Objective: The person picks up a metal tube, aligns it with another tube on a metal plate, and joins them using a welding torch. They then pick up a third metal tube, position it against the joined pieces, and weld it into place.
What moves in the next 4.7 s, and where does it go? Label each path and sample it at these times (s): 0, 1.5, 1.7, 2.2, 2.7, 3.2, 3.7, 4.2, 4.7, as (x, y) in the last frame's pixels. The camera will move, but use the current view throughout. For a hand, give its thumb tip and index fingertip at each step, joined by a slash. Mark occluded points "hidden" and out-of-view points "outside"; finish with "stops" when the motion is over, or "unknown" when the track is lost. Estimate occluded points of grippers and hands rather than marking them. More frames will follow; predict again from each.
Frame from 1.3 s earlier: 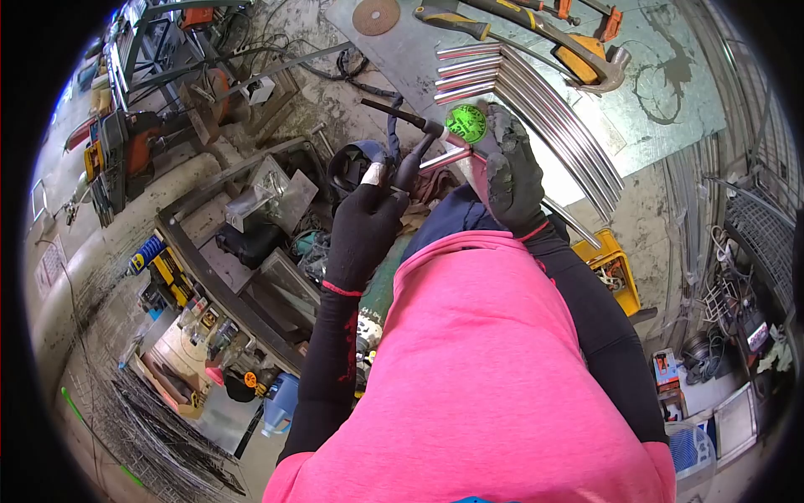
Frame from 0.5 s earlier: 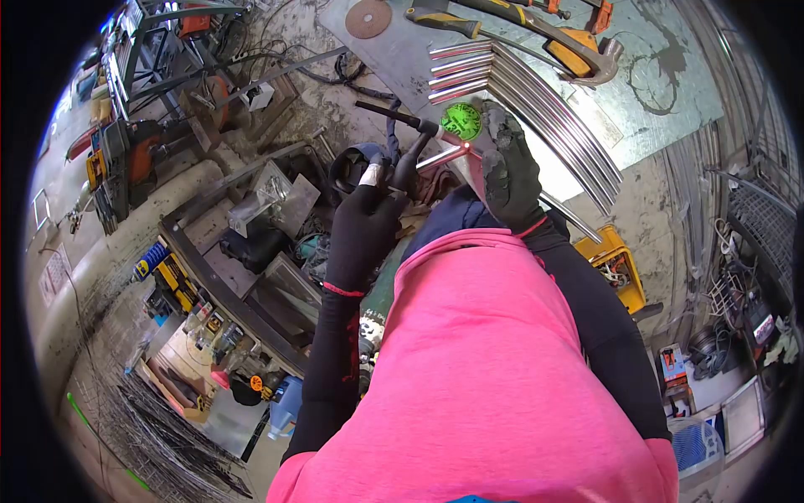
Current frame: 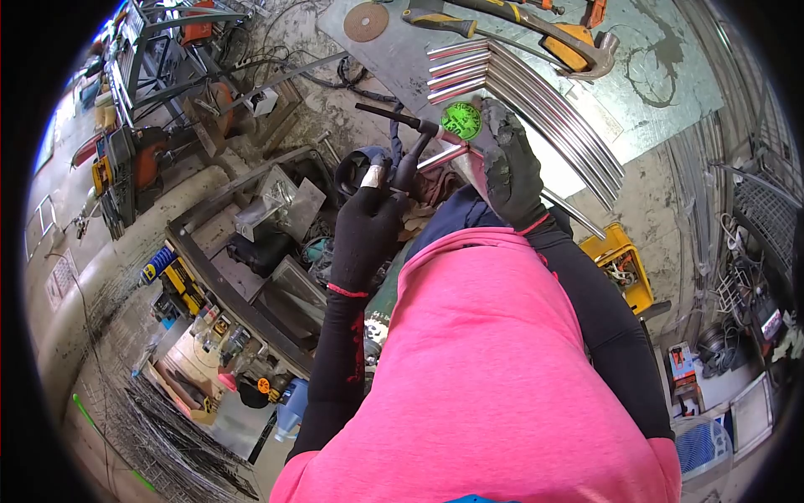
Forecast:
black TIG welding torch with pink nozzle: (411, 157) (412, 157) (412, 157) (413, 159) (414, 161) (415, 164) (367, 168) (356, 215) (358, 208)
bent stainless steel tube: (545, 194) (545, 194) (545, 194) (545, 194) (545, 194) (545, 194) (545, 194) (545, 194) (507, 193)
left hand: (400, 198)/(398, 199) (400, 198)/(397, 192) (401, 202)/(396, 196) (402, 203)/(396, 198) (405, 204)/(397, 200) (404, 208)/(394, 186) (378, 205)/(362, 182) (363, 235)/(372, 235) (366, 225)/(374, 221)
right hand: (486, 160)/(495, 116) (493, 156)/(497, 121) (493, 153)/(496, 118) (489, 158)/(495, 116) (493, 161)/(496, 122) (493, 156)/(498, 120) (504, 163)/(513, 130) (650, 231)/(635, 225) (595, 228)/(584, 221)

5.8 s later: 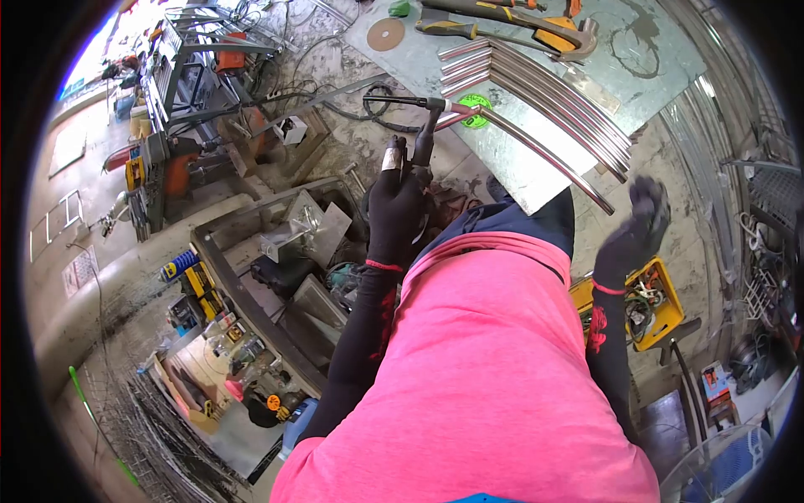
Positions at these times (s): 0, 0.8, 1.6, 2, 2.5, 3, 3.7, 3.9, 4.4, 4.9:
black TIG welding torch with pink nozzle: (426, 136) (429, 130) (429, 127) (430, 124) (427, 128) (383, 159) (384, 189) (386, 191) (385, 190) (391, 188)
bent stainless steel tube: (534, 146) (534, 146) (534, 146) (534, 146) (534, 146) (534, 146) (534, 146) (528, 142) (528, 165) (528, 166)
left hand: (419, 172)/(403, 145) (425, 160)/(412, 141) (421, 155)/(421, 155) (419, 151)/(412, 142) (417, 153)/(418, 159) (386, 181)/(391, 183) (389, 211)/(393, 205) (391, 210)/(393, 203) (386, 210)/(390, 204) (393, 210)/(395, 201)
right hand: (647, 200)/(654, 181) (527, 85)/(508, 68) (517, 82)/(505, 65) (507, 86)/(501, 71) (509, 87)/(501, 72) (522, 90)/(519, 73) (622, 190)/(636, 189) (577, 193)/(583, 173) (591, 223)/(574, 226) (588, 216)/(574, 223)

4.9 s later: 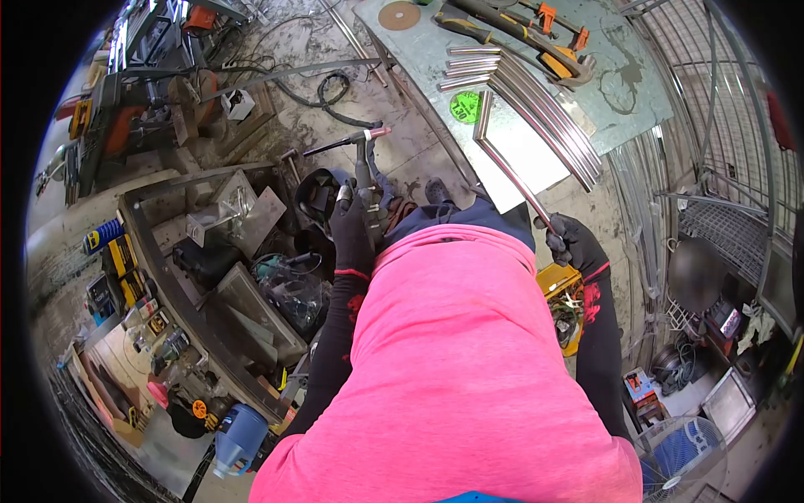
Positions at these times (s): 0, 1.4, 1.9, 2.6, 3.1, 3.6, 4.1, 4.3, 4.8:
black TIG welding torch with pink nozzle: (363, 169) (396, 153) (375, 159) (367, 159) stops
bent stainless steel tube: (505, 169) (496, 158) (508, 165) (606, 128) (531, 138) (523, 128) (527, 131) stops
left hand: (362, 192)/(363, 183) (387, 191)/(379, 168) (373, 187)/(363, 169) (365, 186)/(361, 176) (364, 195)/(364, 184) (365, 194)/(368, 187) stops
right hand: (554, 220)/(540, 226) (536, 217)/(532, 212) (545, 221)/(554, 206) (610, 206)/(618, 197) (566, 195)/(603, 179) (566, 176)/(611, 170) (569, 190)/(601, 186) (569, 186)/(601, 183) (579, 188)/(607, 183)

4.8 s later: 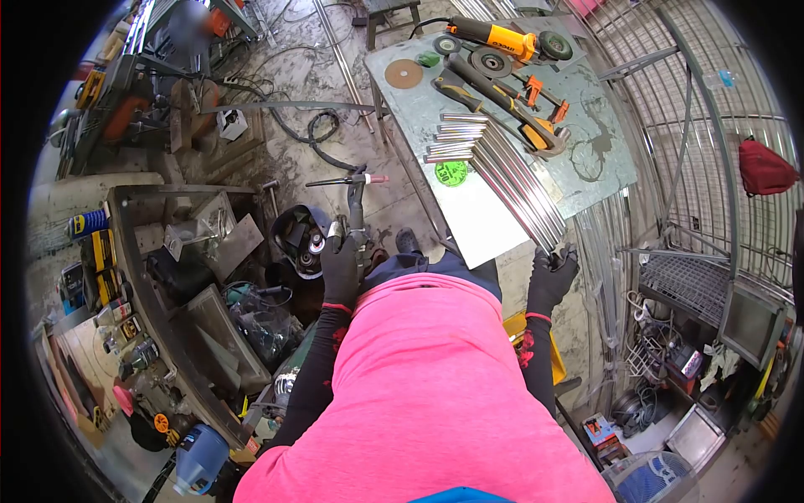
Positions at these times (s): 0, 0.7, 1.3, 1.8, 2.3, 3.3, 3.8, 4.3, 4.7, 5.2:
black TIG welding torch with pink nozzle: (356, 207) (356, 209) (342, 214) (350, 213) (339, 220) (343, 218) (349, 215) stops
bent stainless steel tube: (502, 195) (512, 185) (504, 164) (474, 220) (471, 223) (521, 214) (505, 222) (504, 229) (567, 203) (612, 161)
left hand: (350, 234)/(354, 227) (352, 236)/(351, 224) (342, 240)/(340, 230) (350, 239)/(352, 235) (339, 245)/(342, 240) (343, 243)/(343, 235) (345, 240)/(346, 234) (343, 240)/(342, 231) (350, 241)/(351, 234) (348, 240)/(349, 233)
right hand: (542, 248)/(568, 244) (597, 227)/(608, 225) (588, 144)/(563, 123) (491, 254)/(500, 257) (488, 257)/(486, 250) (595, 215)/(581, 218) (582, 251)/(568, 250) (575, 271)/(560, 263) (615, 275)/(606, 260) (610, 212)/(617, 207)

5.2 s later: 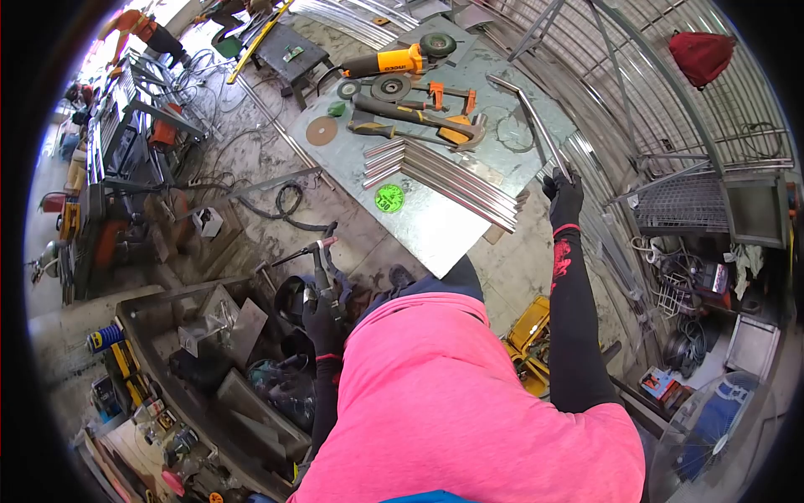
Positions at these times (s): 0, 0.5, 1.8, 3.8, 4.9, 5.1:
black TIG welding torch with pink nozzle: (319, 270) (320, 274) (323, 270) (325, 253) (368, 268) (367, 264)
bent stainless steel tube: (446, 192) (446, 192) (440, 211) (416, 229) (381, 220) (381, 220)
left hand: (324, 291)/(325, 285) (323, 293)/(323, 287) (326, 292)/(326, 287) (331, 283)/(328, 270) (385, 287)/(387, 286) (385, 282)/(389, 282)
right hand: (557, 170)/(564, 162) (525, 223)/(508, 224) (488, 256)/(484, 246) (465, 272)/(470, 255) (381, 269)/(382, 260) (376, 264)/(378, 256)

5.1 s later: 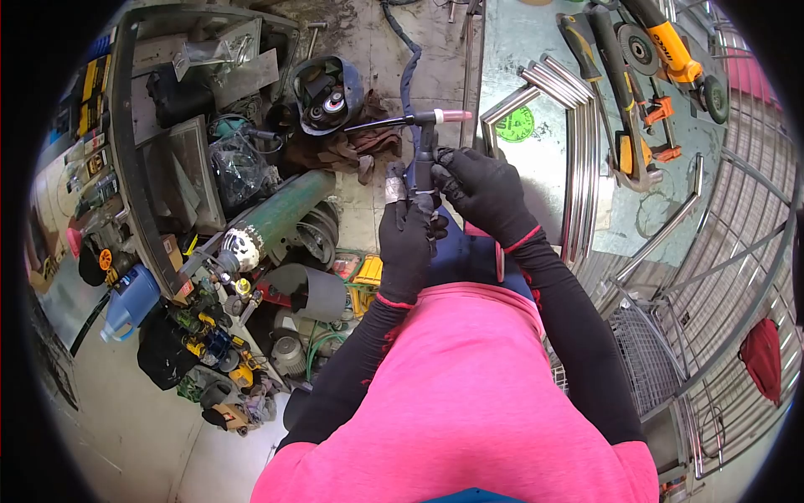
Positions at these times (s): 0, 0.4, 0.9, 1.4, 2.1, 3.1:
black TIG welding torch with pink nozzle: (425, 157) (431, 159) (430, 160) (395, 127) (445, 110) (472, 130)
bent stainless steel tube: (491, 147) (491, 147) (491, 147) (492, 169) (529, 206) (578, 157)
left hand: (423, 198)/(425, 195) (427, 200)/(431, 199) (430, 200)/(434, 200) (392, 168)/(386, 150) (402, 146)/(409, 97) (434, 149)/(443, 110)
right hand: (435, 175)/(444, 165) (446, 176)/(446, 155) (447, 175)/(446, 152) (496, 240)/(523, 214) (551, 279)/(570, 263) (714, 198)/(702, 190)

